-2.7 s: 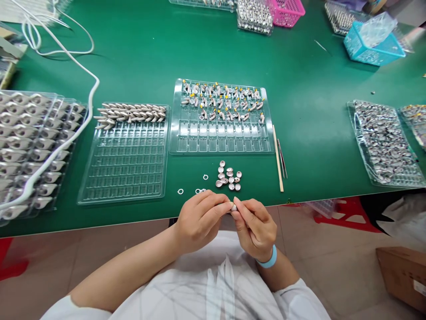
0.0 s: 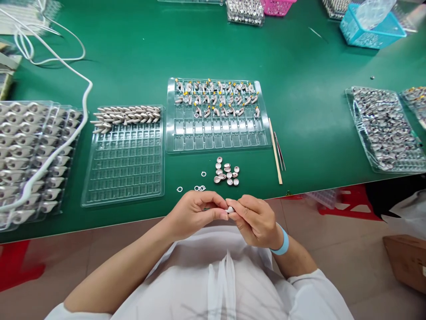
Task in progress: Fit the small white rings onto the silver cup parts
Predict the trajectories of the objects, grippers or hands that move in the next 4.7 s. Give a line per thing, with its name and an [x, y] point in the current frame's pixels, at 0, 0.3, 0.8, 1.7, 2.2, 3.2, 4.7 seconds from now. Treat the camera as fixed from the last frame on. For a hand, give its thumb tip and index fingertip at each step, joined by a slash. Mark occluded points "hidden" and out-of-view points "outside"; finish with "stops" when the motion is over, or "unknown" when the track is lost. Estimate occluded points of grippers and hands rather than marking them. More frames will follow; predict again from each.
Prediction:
left hand: [229, 214]/[227, 212] [230, 216]/[227, 218] [234, 220]/[229, 223] [230, 215]/[228, 220] [228, 210]/[229, 210] [231, 214]/[230, 198] [226, 216]/[236, 215]

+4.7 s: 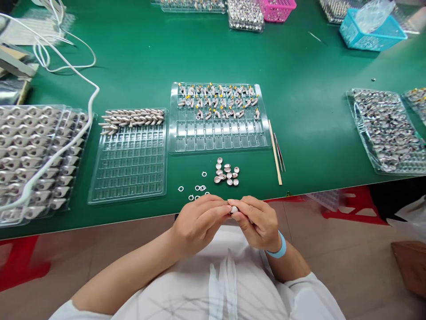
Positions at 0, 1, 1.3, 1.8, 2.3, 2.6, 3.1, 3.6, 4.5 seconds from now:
silver pointed metal part with cap: [234, 209] [233, 207] [230, 206] [229, 198] [227, 190] [224, 189] [222, 188] [150, 157] [109, 126]
left hand: [225, 214]/[234, 213] [222, 213]/[238, 209] [221, 211]/[232, 209] [221, 205]/[234, 202] [220, 200]/[231, 197] [219, 196]/[228, 197] [220, 191]/[224, 191] [167, 160]/[168, 159] [117, 130]/[118, 134]
right hand: [238, 215]/[230, 202] [235, 214]/[226, 199] [232, 214]/[226, 200] [232, 208]/[228, 194] [230, 203]/[227, 188] [227, 200]/[224, 186] [228, 201]/[223, 184] [243, 186]/[238, 173] [240, 191]/[236, 176]

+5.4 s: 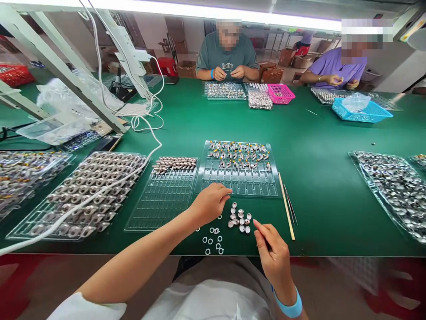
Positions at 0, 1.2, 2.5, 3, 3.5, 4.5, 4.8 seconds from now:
silver metal part with yellow tip: [228, 165] [248, 211] [241, 243] [244, 239] [243, 239] [239, 253] [246, 252]
left hand: [226, 195]/[231, 191] [243, 210]/[246, 214] [236, 244]/[246, 238] [234, 241]/[243, 235] [238, 242]/[240, 245] [230, 243]/[234, 250] [211, 225]/[215, 228]
right hand: [259, 235]/[254, 222] [262, 239]/[266, 214] [245, 247]/[244, 252] [246, 240]/[247, 246] [245, 242]/[244, 245] [237, 251]/[239, 258] [246, 248]/[248, 254]

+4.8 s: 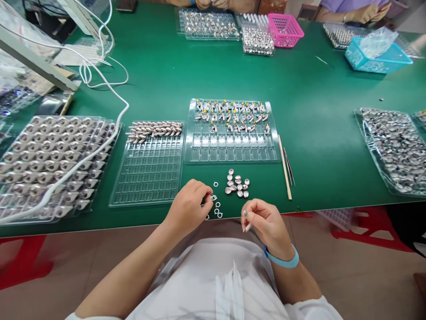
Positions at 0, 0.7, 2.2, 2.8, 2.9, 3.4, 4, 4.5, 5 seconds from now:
silver metal part with yellow tip: [246, 217] [248, 216] [252, 209] [243, 208] [244, 208] [243, 210] [244, 211] [242, 213] [241, 215]
small round silver cup: [234, 188] [234, 188] [240, 209] [240, 207] [240, 208] [239, 209] [240, 210] [239, 212] [238, 213]
left hand: [207, 194]/[212, 196] [229, 190]/[231, 191] [242, 215]/[239, 207] [239, 211]/[240, 206] [239, 211]/[240, 207] [237, 209]/[239, 210] [239, 212]/[241, 210] [236, 212]/[243, 209] [237, 214]/[244, 213]
right hand: [245, 213]/[247, 217] [249, 213]/[249, 219] [257, 208]/[255, 215] [246, 208]/[248, 216] [246, 209]/[248, 216] [245, 210]/[249, 216] [245, 210]/[250, 217] [244, 213]/[247, 219] [243, 215]/[247, 221]

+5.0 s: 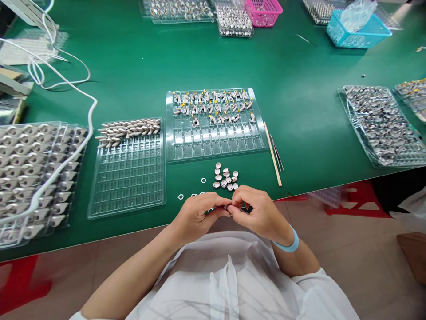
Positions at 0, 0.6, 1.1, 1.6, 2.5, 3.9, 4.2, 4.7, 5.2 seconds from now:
silver metal part with yellow tip: [230, 208] [232, 199] [231, 198] [228, 201] [233, 200] [231, 195] [231, 196] stops
small round silver cup: [226, 207] [225, 197] [226, 198] [223, 201] [228, 200] [238, 194] [238, 193] [235, 197] [233, 198]
left hand: [226, 208]/[234, 205] [227, 200]/[228, 193] [230, 199]/[230, 197] [227, 202]/[226, 200] [228, 201]/[232, 196] [228, 196]/[232, 191] [227, 196]/[231, 192] [229, 197]/[228, 196] [227, 199]/[227, 198]
right hand: [232, 208]/[236, 213] [235, 205]/[231, 200] [235, 203]/[231, 196] [233, 205]/[228, 199] [234, 200]/[233, 200] [237, 200]/[236, 188] [238, 199]/[236, 192] [237, 201]/[233, 196] [235, 203]/[232, 200]

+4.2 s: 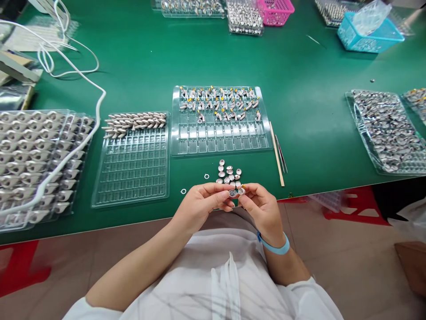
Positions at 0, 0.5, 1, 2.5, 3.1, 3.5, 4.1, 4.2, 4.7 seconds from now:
silver metal part with yellow tip: [234, 193] [235, 194] [233, 196] [234, 201] [233, 202] [232, 197] [235, 199] stops
small round silver cup: [241, 191] [238, 194] [236, 196] [234, 200] [232, 203] [230, 197] [233, 197] stops
left hand: [231, 193]/[234, 189] [233, 194]/[232, 193] [230, 196]/[230, 195] [237, 206]/[237, 197] [232, 205]/[234, 201] [231, 199]/[236, 195] [233, 199]/[237, 194] [233, 200]/[237, 194] [238, 200]/[239, 193]
right hand: [242, 196]/[240, 189] [240, 199]/[236, 194] [238, 200]/[234, 197] [237, 201]/[239, 197] [241, 200]/[237, 194] [240, 201]/[238, 199] [243, 207]/[239, 202] [243, 208]/[238, 202] [243, 203]/[240, 199]

